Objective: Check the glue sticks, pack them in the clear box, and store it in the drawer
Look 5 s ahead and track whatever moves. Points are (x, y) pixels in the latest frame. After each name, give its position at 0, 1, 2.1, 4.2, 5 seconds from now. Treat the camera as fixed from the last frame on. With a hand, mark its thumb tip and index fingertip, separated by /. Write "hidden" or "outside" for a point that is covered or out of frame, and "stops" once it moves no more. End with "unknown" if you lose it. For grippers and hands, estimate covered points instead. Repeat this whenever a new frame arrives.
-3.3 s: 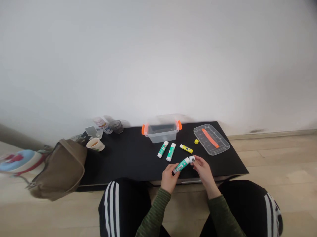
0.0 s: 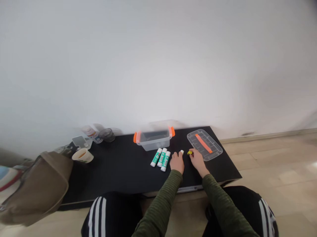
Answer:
green and white glue stick: (156, 157) (156, 157) (156, 157) (156, 157) (166, 166)
green and white glue stick: (162, 157) (162, 157) (162, 157) (162, 157) (172, 165)
green and white glue stick: (165, 161) (165, 161) (165, 161) (165, 161) (175, 165)
white glue stick cap: (168, 153) (168, 153) (168, 153) (168, 153) (178, 159)
yellow glue stick: (181, 153) (170, 167) (168, 170) (160, 144) (160, 144)
yellow glue stick cap: (190, 153) (180, 162) (177, 166) hidden (169, 145)
clear plastic box with orange latches: (155, 139) (155, 139) (155, 139) (157, 139) (165, 144)
left hand: (181, 158)/(181, 155) (171, 170)/(174, 164) (170, 173)/(174, 170) (168, 176)/(170, 164) (174, 187)/(179, 176)
right hand: (191, 154)/(189, 151) (181, 163)/(181, 158) (178, 166)/(178, 164) (156, 137)/(160, 139) (173, 153)/(173, 153)

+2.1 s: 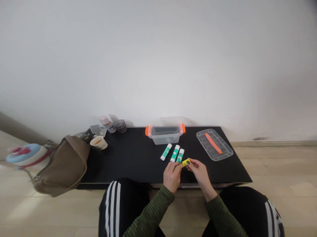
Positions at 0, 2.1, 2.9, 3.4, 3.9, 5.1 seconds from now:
green and white glue stick: (166, 152) (166, 152) (175, 160) (177, 160) (177, 160) (169, 161)
green and white glue stick: (175, 153) (175, 153) (181, 160) (183, 163) stops
green and white glue stick: (180, 156) (180, 156) (185, 161) (188, 162) (192, 164) (179, 143)
white glue stick cap: (182, 151) (182, 151) (188, 155) (192, 156) (192, 157) (178, 141)
yellow glue stick: (184, 163) (176, 139) stops
yellow glue stick cap: (188, 161) hidden (180, 140) stops
clear plastic box with orange latches: (165, 134) (168, 134) (175, 140) stops
left hand: (180, 168)/(184, 165) (177, 171)/(180, 159) (182, 182)/(187, 171) (181, 181)/(188, 173) (178, 176)/(185, 171) (164, 153)/(164, 147)
right hand: (189, 162)/(188, 160) (166, 132)/(171, 134) (183, 149)/(182, 149) (196, 162)/(199, 160) (192, 167)/(195, 162) (182, 148)/(180, 144)

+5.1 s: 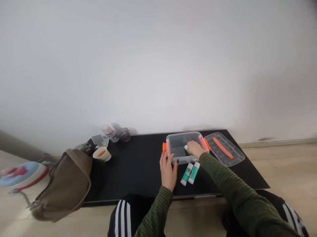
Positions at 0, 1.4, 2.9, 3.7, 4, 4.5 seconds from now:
green and white glue stick: (187, 174) (187, 174) (187, 174) (193, 178) (193, 177) (194, 150)
green and white glue stick: (194, 172) (196, 173) (184, 149) (187, 152) stops
right hand: (191, 155)/(188, 150) (196, 171)/(201, 170) (186, 150)/(184, 149) (191, 176)/(191, 174) (190, 176)/(190, 172) (193, 153)/(191, 146)

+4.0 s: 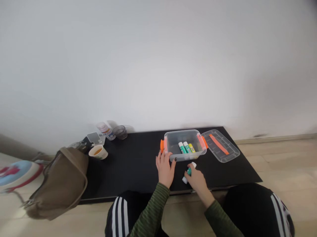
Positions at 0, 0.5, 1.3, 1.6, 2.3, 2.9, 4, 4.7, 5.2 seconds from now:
green and white glue stick: (189, 172) (190, 146) (179, 150) (177, 151) (177, 151) (177, 151) hidden hidden hidden
clear lid with orange handle: (220, 145) (220, 145) (220, 145) (220, 145) (221, 145) hidden (186, 143) stops
left hand: (173, 159)/(172, 155) (172, 159)/(172, 155) (172, 159)/(172, 156) (172, 159)/(172, 155) (173, 161)/(173, 157) (170, 158)/(168, 151) (168, 154)/(167, 150) (168, 143)/(170, 145) unknown
right hand: (186, 172)/(187, 168) (189, 150)/(188, 142) unknown

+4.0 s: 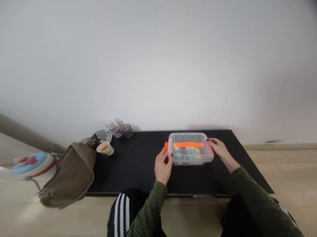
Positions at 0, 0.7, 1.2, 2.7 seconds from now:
left hand: (171, 156)/(170, 151) (172, 144)/(173, 146) unknown
right hand: (208, 141)/(206, 140) (205, 144)/(205, 144) (206, 145)/(204, 140) (264, 194)/(239, 156)

